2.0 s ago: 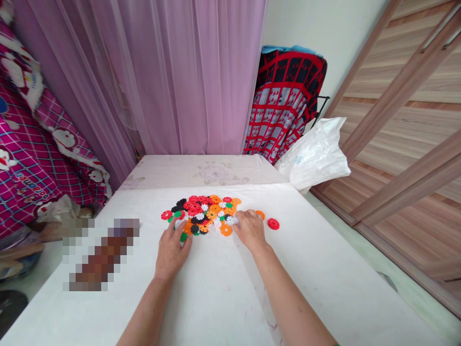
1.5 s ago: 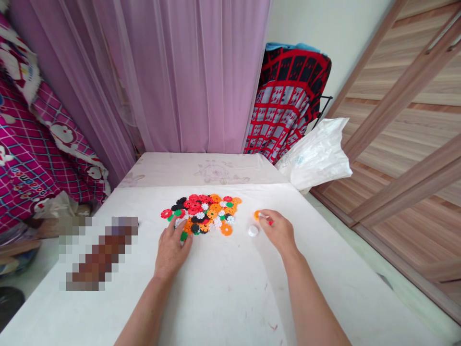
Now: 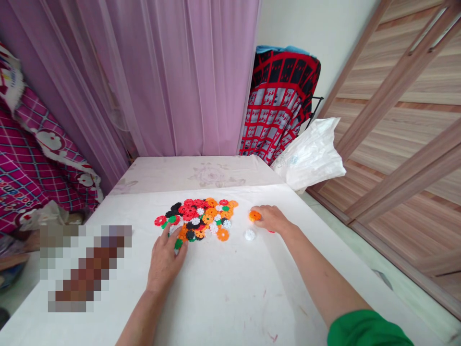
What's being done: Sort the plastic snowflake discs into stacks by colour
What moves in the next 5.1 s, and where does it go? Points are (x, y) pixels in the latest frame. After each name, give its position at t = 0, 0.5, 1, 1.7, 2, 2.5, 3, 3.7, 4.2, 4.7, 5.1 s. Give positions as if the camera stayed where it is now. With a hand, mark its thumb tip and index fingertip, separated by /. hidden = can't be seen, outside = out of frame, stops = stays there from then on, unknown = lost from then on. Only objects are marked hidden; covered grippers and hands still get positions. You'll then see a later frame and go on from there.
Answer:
red snowflake disc stack: (272, 231) (272, 231) (264, 224) (261, 222) (267, 222) stops
orange snowflake disc: (223, 235) (223, 235) (223, 235) (223, 235) (223, 235) (223, 235) (223, 236) (254, 204) stops
orange snowflake disc: (233, 205) (233, 205) (233, 205) (233, 205) (233, 205) (233, 205) (233, 205) (233, 205) (233, 205) (233, 203) (252, 197)
right hand: (258, 222)/(252, 213) (260, 213)/(257, 202) (264, 228)/(260, 221) (262, 227)/(259, 219) (268, 227)/(265, 219) (238, 232)/(236, 230) (222, 240)/(223, 235) (253, 207)/(255, 199) (250, 206)/(248, 202) (235, 208)/(229, 201) (251, 202)/(247, 192)

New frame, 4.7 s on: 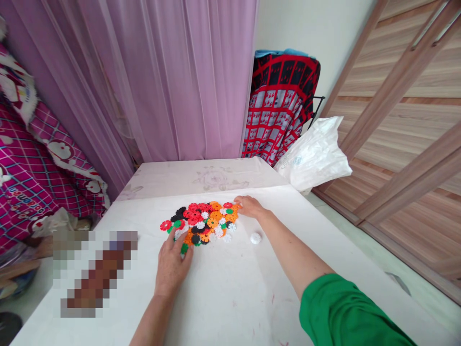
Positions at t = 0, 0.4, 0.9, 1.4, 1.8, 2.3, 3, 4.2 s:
orange snowflake disc: (238, 206) (256, 199) (257, 206) (257, 207) (257, 208) (257, 209) hidden hidden
orange snowflake disc: hidden (234, 209) (234, 209) (234, 209) (234, 209) (256, 200) (255, 208) (256, 209)
left hand: (189, 245)/(188, 234) (189, 245)/(187, 233) (189, 245)/(187, 232) (189, 245)/(187, 234) (189, 246)/(188, 234) (189, 245)/(189, 234) (189, 244)/(188, 234) (194, 260)/(192, 242)
right hand: (240, 211)/(234, 204) (255, 204)/(251, 194) (260, 211)/(253, 201) (244, 209)/(238, 205) (233, 212)/(230, 204) (257, 205)/(252, 195) (253, 207)/(249, 202) (225, 255)/(219, 242)

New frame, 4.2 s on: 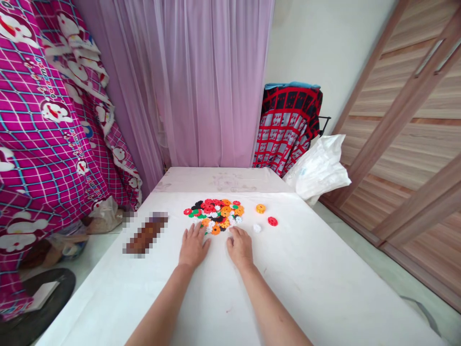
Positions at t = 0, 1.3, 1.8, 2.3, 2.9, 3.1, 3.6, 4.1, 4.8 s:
white snowflake disc: (230, 232) (255, 228) stops
white snowflake disc: hidden (239, 220) (239, 220) (239, 220) (239, 220) (239, 220) (239, 220) (239, 220) (264, 220)
left hand: (207, 238)/(206, 226) (201, 240)/(202, 234) stops
right hand: (231, 239)/(228, 229) (252, 229)/(253, 227) (258, 228)/(260, 228) (256, 230)/(258, 227) (256, 230)/(257, 226) (255, 232)/(257, 223) (258, 234)/(255, 223) (243, 222)/(243, 220) (259, 220)/(258, 216)

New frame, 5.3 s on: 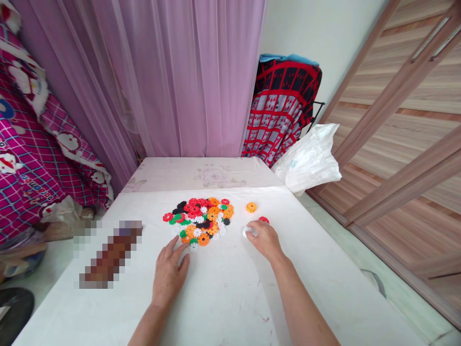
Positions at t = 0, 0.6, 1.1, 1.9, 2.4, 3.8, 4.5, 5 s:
white snowflake disc: (223, 232) (223, 232) (224, 230) (249, 229) (253, 224) (248, 229) hidden hidden
right hand: (249, 232)/(247, 228) (239, 226)/(236, 225) (226, 234)/(226, 229) (252, 232)/(252, 228) (251, 222)/(248, 224) (252, 232)/(250, 226) (239, 219)/(237, 220) (222, 217)/(220, 214)

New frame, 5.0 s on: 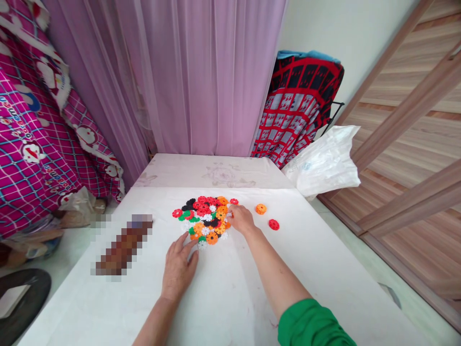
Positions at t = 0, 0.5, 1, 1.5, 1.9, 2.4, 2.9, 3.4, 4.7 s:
white snowflake disc: (230, 217) (261, 226) (257, 232) stops
black snowflake disc: (238, 221) (238, 221) (238, 221) (238, 221) (237, 220) (250, 219) (251, 218) (238, 229) (230, 250)
right hand: (230, 217)/(228, 214) (260, 227)/(258, 221) (263, 234)/(260, 229) (252, 221)/(248, 219) (237, 222)/(239, 216) (251, 220)/(250, 218) (251, 219)/(250, 216) (243, 228)/(238, 230) (237, 241)/(237, 234)

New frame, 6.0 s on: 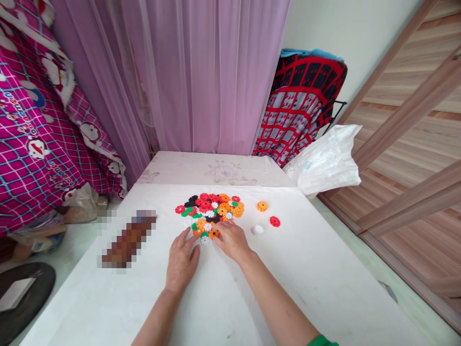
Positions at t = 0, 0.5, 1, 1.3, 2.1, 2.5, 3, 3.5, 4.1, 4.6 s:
orange snowflake disc: (215, 234) (223, 226) (263, 204) (262, 205) (263, 205) hidden hidden hidden hidden hidden
orange snowflake disc: hidden (240, 205) (240, 205) (240, 205) (240, 206) (247, 205) (254, 205) (262, 205) (262, 205) hidden
orange snowflake disc: (237, 212) (237, 212) (237, 212) (237, 212) (237, 212) (237, 212) (237, 212) (238, 212) (238, 211) (253, 204)
right hand: (217, 237)/(214, 234) (223, 232)/(223, 225) (264, 205)/(265, 201) (264, 203)/(263, 199) (240, 206)/(240, 200) (252, 207)/(248, 209) (251, 207)/(246, 209) (240, 216)/(236, 218) (236, 219)/(236, 211) (254, 207)/(251, 201)

